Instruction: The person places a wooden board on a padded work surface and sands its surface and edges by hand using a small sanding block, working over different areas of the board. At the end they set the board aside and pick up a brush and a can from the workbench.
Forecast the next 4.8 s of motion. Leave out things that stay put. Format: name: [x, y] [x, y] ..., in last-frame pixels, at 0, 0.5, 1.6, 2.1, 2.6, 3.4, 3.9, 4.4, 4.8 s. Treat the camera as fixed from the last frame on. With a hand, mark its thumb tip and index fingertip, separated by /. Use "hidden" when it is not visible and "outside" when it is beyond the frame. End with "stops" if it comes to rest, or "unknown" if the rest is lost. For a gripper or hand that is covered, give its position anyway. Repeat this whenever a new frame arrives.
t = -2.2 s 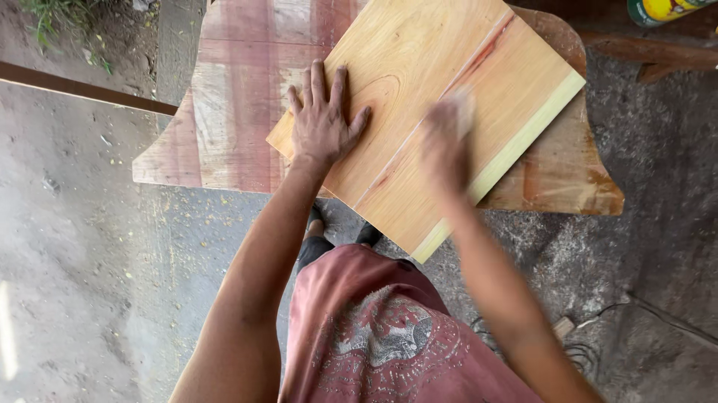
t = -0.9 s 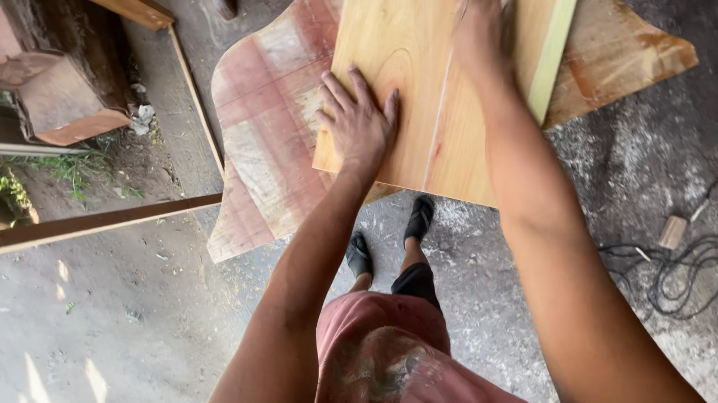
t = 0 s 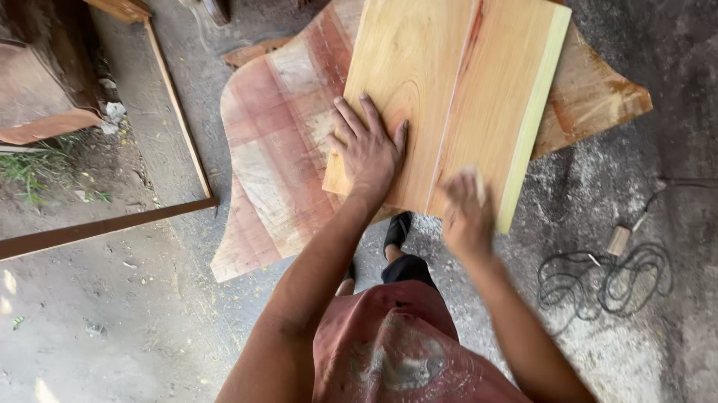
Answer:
small piece of sandpaper: [472, 185] [470, 195] [490, 206] [484, 205] [508, 139] [511, 157] [498, 212] [496, 193] [567, 50]
right hand: [452, 179]/[452, 163] [454, 195]/[450, 176] [475, 203]/[472, 185] [471, 200]/[471, 177] [483, 155]/[489, 132] [492, 160]/[491, 145] [484, 208]/[483, 187] [484, 195]/[488, 171] [534, 58]/[538, 47]

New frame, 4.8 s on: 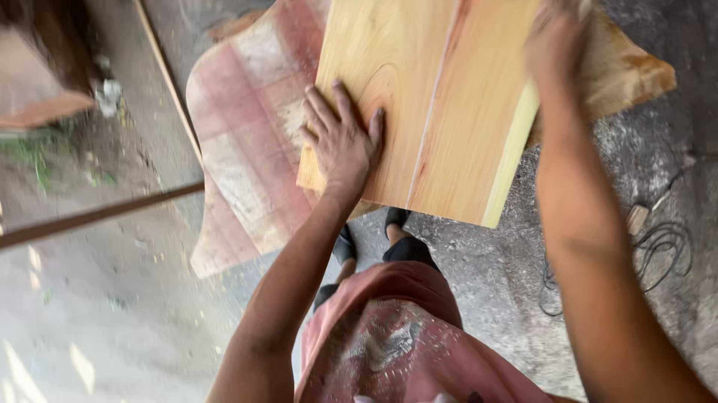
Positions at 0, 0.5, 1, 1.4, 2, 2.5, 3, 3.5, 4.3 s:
light wooden board: [429, 92] [432, 79] [437, 80] [433, 79] [436, 74] [430, 66] [433, 80] [426, 79] [424, 161]
small piece of sandpaper: [579, 9] [528, 22] [480, 33] [430, 173] [421, 107] [397, 26] [467, 165] [590, 231] [550, 170]
left hand: [379, 110]/[332, 82] [381, 108]/[334, 82] [384, 104]/[338, 78] [382, 97]/[339, 73] [306, 113]/[299, 125] [292, 130]/[298, 139] [311, 131]/[302, 135] [439, 182]/[456, 149] [288, 155]/[296, 170]
right hand: [539, 20]/[545, 6] outside [458, 68]/[449, 44] [425, 181]/[413, 164] [429, 122]/[407, 112] [397, 54]/[375, 40] [458, 192]/[439, 174] [591, 240]/[595, 218] [586, 154]/[560, 142]

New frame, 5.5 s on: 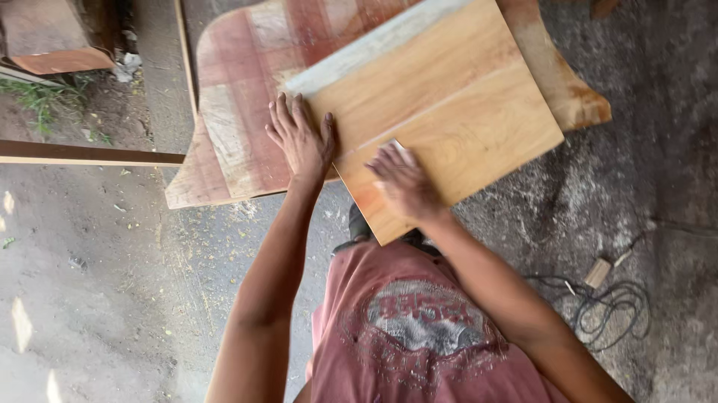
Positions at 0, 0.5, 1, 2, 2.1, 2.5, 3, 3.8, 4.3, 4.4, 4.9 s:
light wooden board: [432, 112] [424, 114] [438, 116] [429, 127] stops
small piece of sandpaper: [396, 153] [384, 128] [357, 179] [356, 124] [354, 125] [354, 125] [402, 93] [385, 92] [305, 129] [363, 92] [310, 133]
left hand: [328, 120]/[297, 102] [319, 117]/[290, 98] [335, 136]/[323, 110] [371, 135]/[386, 114] [361, 140]/[375, 121] [365, 135]/[381, 115] [403, 110]/[423, 91] [386, 114]/[398, 89] [314, 143]/[323, 125] [365, 116]/[374, 97] [315, 145]/[329, 123]
right hand: [396, 171]/[387, 154] [395, 138]/[385, 117] [367, 180]/[365, 168] [468, 99]/[507, 88] stops

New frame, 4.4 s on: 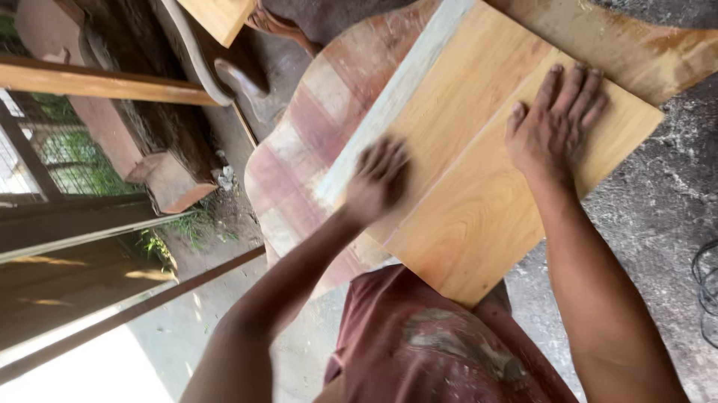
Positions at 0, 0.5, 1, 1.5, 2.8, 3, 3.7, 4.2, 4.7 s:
light wooden board: [485, 150] [482, 151] [472, 156] [475, 155] [469, 156] [476, 159] [471, 150] [474, 152] [464, 148]
small piece of sandpaper: [392, 151] [356, 214] [452, 77] [498, 9] [381, 190] [398, 177] [465, 121] [492, 107] [441, 157]
left hand: [402, 172]/[403, 152] [365, 222]/[369, 197] [449, 109]/[459, 80] [475, 66]/[480, 41] [392, 196]/[400, 173] [474, 83]/[478, 65] [458, 153]/[469, 124] [472, 152]/[482, 123] [455, 169]/[467, 142]
right hand: [517, 105]/[561, 72] [518, 104]/[562, 71] [514, 109]/[558, 71] [509, 111]/[551, 74] [509, 102]/[546, 68] [513, 103]/[547, 73] [530, 104]/[551, 77] [534, 106]/[562, 65] [531, 102]/[568, 56]

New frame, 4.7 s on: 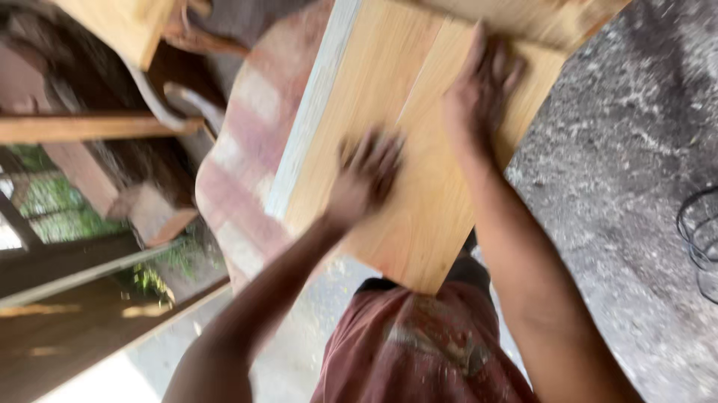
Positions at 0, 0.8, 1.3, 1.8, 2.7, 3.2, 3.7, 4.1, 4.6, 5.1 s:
light wooden board: [413, 134] [408, 136] [402, 131] [402, 131] [396, 134] [395, 132] [395, 135] [395, 128] [388, 131] [401, 126]
small piece of sandpaper: [385, 146] [440, 32] [247, 336] [382, 196] [437, 58] outside [440, 122] [387, 136] [339, 191] [326, 179]
left hand: [401, 155]/[406, 127] [446, 77]/[446, 45] [272, 330]/[273, 315] [363, 209]/[363, 201] [344, 156]/[310, 154] [346, 155]/[311, 152] [347, 159]/[311, 155] [346, 158]/[310, 155] [317, 217]/[294, 219] [409, 236]/[410, 224]
right hand: [465, 79]/[487, 27] [465, 62]/[486, 25] [412, 175]/[419, 137] [393, 201]/[387, 188] [429, 92]/[421, 83] outside [445, 129]/[434, 105] [398, 120]/[383, 115] [351, 137]/[335, 129] [344, 160]/[334, 150]

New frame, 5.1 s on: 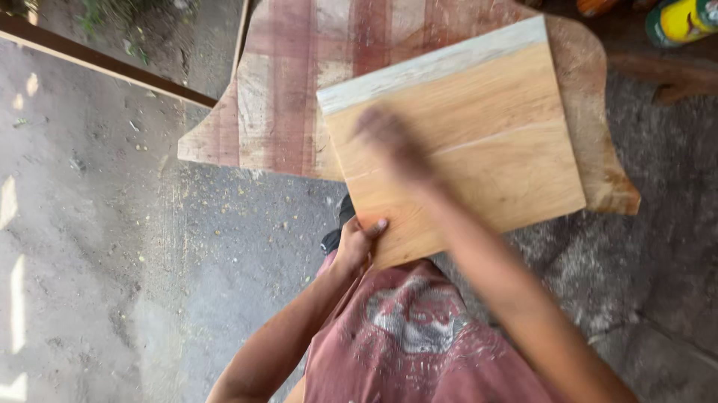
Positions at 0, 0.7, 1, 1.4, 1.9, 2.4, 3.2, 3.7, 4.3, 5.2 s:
light wooden board: [451, 146] [417, 129] [409, 136] [420, 137] [423, 137] [422, 148] stops
small piece of sandpaper: [370, 121] [538, 189] [499, 200] [490, 181] [447, 196] [519, 221] outside hidden hidden outside
open green and yellow can: [684, 20] [684, 20] [684, 20] [684, 20] [684, 20] [684, 20] [684, 20] [684, 20] [684, 20] [704, 86]
left hand: [385, 218]/[386, 210] [320, 181]/[290, 175] [319, 200]/[305, 205] [328, 203]/[331, 202] [340, 177]/[312, 147] [498, 226]/[496, 216] outside unknown
right hand: [398, 124]/[398, 109] [530, 198]/[531, 187] [490, 215]/[501, 195] [486, 198]/[493, 180] [454, 187]/[468, 188] [555, 229]/[564, 225] outside outside outside outside

